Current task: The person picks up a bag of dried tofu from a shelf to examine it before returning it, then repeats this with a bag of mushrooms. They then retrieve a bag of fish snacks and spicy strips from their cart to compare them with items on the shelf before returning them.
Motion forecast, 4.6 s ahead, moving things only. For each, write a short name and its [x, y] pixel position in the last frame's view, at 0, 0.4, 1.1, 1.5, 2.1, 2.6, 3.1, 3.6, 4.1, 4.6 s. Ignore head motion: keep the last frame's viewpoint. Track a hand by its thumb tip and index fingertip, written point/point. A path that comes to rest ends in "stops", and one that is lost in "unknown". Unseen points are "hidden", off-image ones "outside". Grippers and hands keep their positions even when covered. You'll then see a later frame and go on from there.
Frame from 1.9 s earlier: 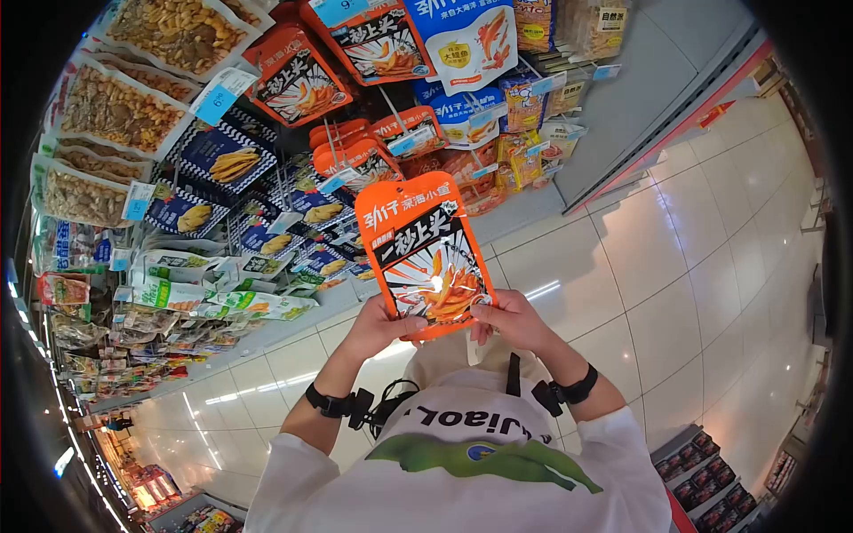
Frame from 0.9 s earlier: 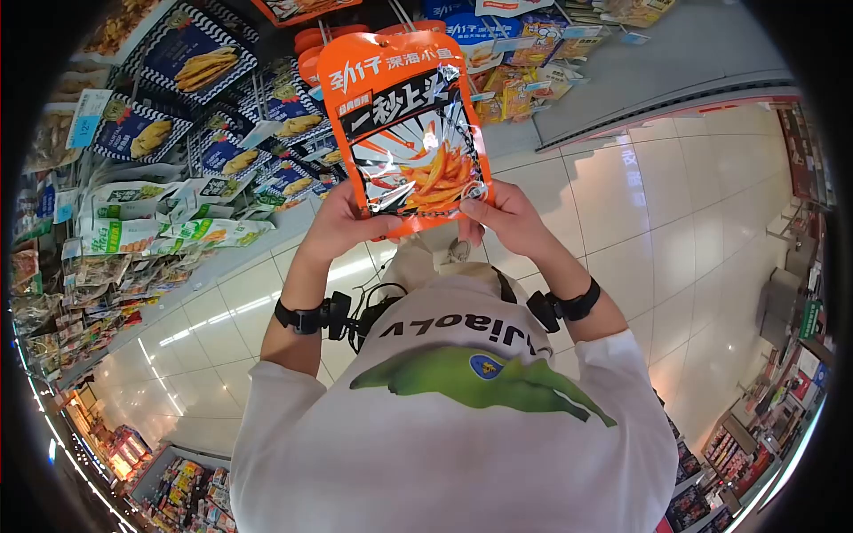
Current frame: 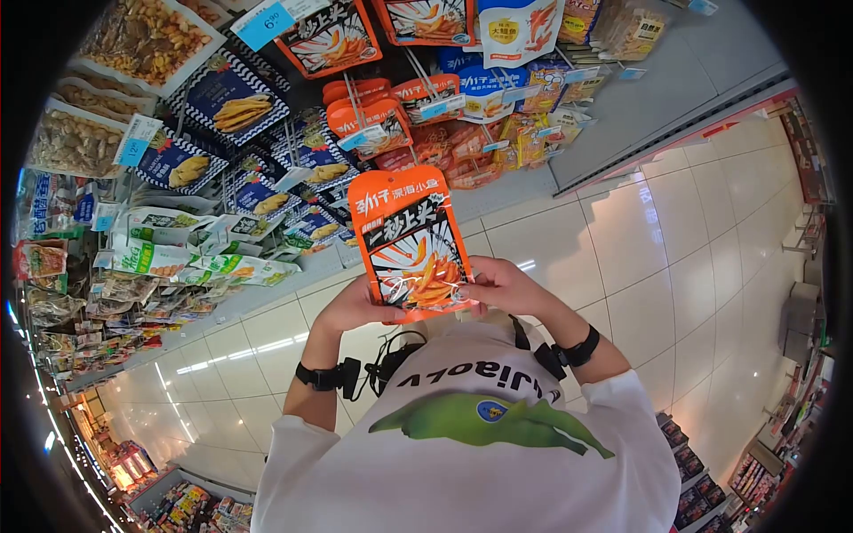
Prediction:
large orange fish snack bag: [412, 244] [424, 263] [442, 306] [394, 220] [332, 96] [326, 81] [334, 60] [330, 37] hidden hidden
left hand: [404, 315]/[410, 279] [397, 294]/[404, 274] [414, 311]/[417, 304] [361, 238]/[370, 232] [298, 119]/[312, 111] [293, 104]/[306, 97] [302, 78]/[312, 78] [322, 79]/[305, 67] [564, 470]/[580, 456] [550, 529]/[551, 530]
right hand: [464, 291]/[452, 274] [477, 310]/[463, 293] [493, 350]/[477, 332] [503, 346]/[483, 315] [492, 318]/[480, 284] [469, 294]/[457, 257] [460, 282]/[452, 249] [515, 366]/[519, 331] [540, 499]/[537, 501] [393, 508]/[393, 500]

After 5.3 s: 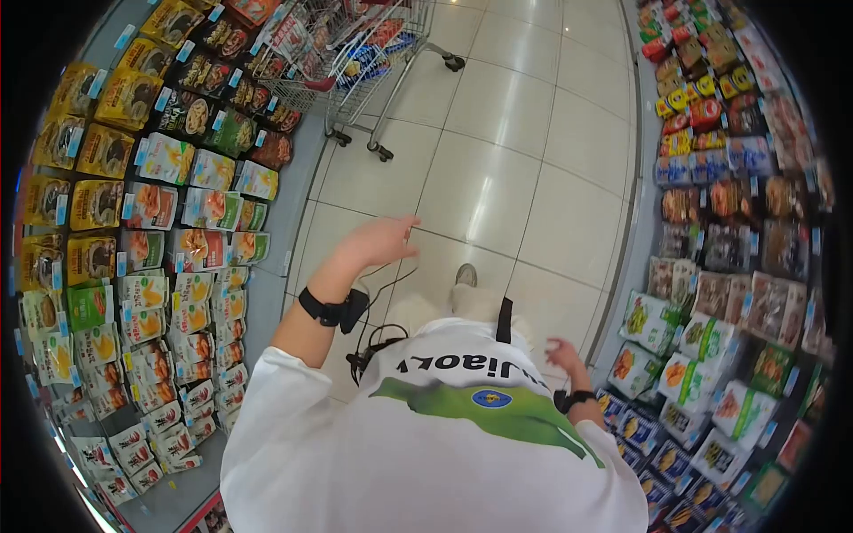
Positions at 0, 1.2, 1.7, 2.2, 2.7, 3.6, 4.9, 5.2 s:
small orange fish snack bag: hidden [382, 25] [373, 23] outside outside outside [537, 122] [515, 91]
red spicy strips bag with cartoon face: [386, 31] [386, 31] [364, 32] [306, 14] outside outside [645, 103] [648, 96]
left hand: [415, 251]/[415, 222] [351, 39]/[346, 46] [347, 18]/[344, 26] [319, 10]/[306, 17] outside outside [667, 73]/[682, 84] [668, 67]/[683, 77]
right hand: [546, 353]/[547, 340] [386, 9]/[385, 10] [373, 15]/[379, 17] outside outside outside [508, 123]/[531, 138] [494, 109]/[509, 120]

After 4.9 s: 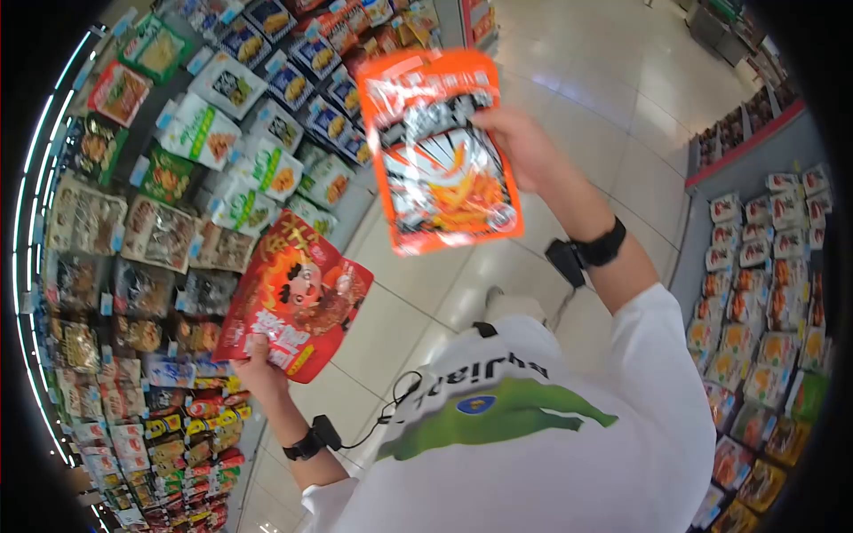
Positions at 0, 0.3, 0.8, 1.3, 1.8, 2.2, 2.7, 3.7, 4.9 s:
small orange fish snack bag: [440, 151] [461, 203] [505, 301] [432, 155] [380, 68] [383, 60] [346, 35] stops
red spicy strips bag with cartoon face: [296, 298] [290, 305] [293, 307] [292, 322] [288, 257] [283, 251] [285, 291] [442, 311] [425, 80]
left hand: [260, 335]/[243, 326] [257, 337]/[240, 327] [259, 328]/[245, 315] [267, 359]/[249, 345] [257, 329]/[243, 326] [254, 325]/[244, 324] [252, 353]/[243, 347] [357, 300]/[351, 274] [416, 109]/[416, 102]
right hand: [472, 116]/[448, 116] [482, 168]/[465, 173] [539, 290]/[526, 276] [449, 137]/[438, 127] [389, 39]/[385, 41] [388, 30]/[385, 32] [368, 32]/[381, 16] [532, 292]/[510, 276] [519, 193]/[514, 197]

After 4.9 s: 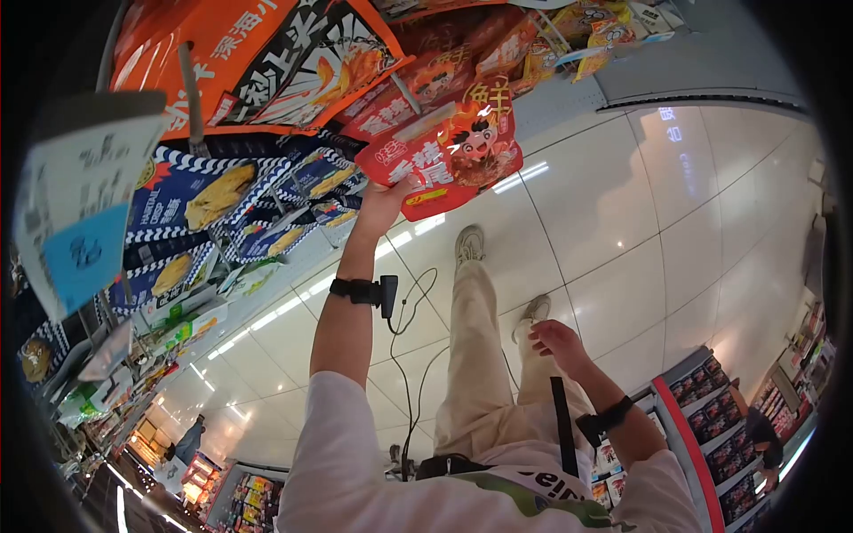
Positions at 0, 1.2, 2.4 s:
red spicy strips bag with cartoon face: [443, 153] [426, 125] [355, 277]
left hand: [413, 178]/[413, 161] [405, 169]/[403, 155] [394, 473]/[395, 463]
right hand: [544, 330]/[535, 331] [549, 334]/[540, 333] [559, 383]/[575, 392]

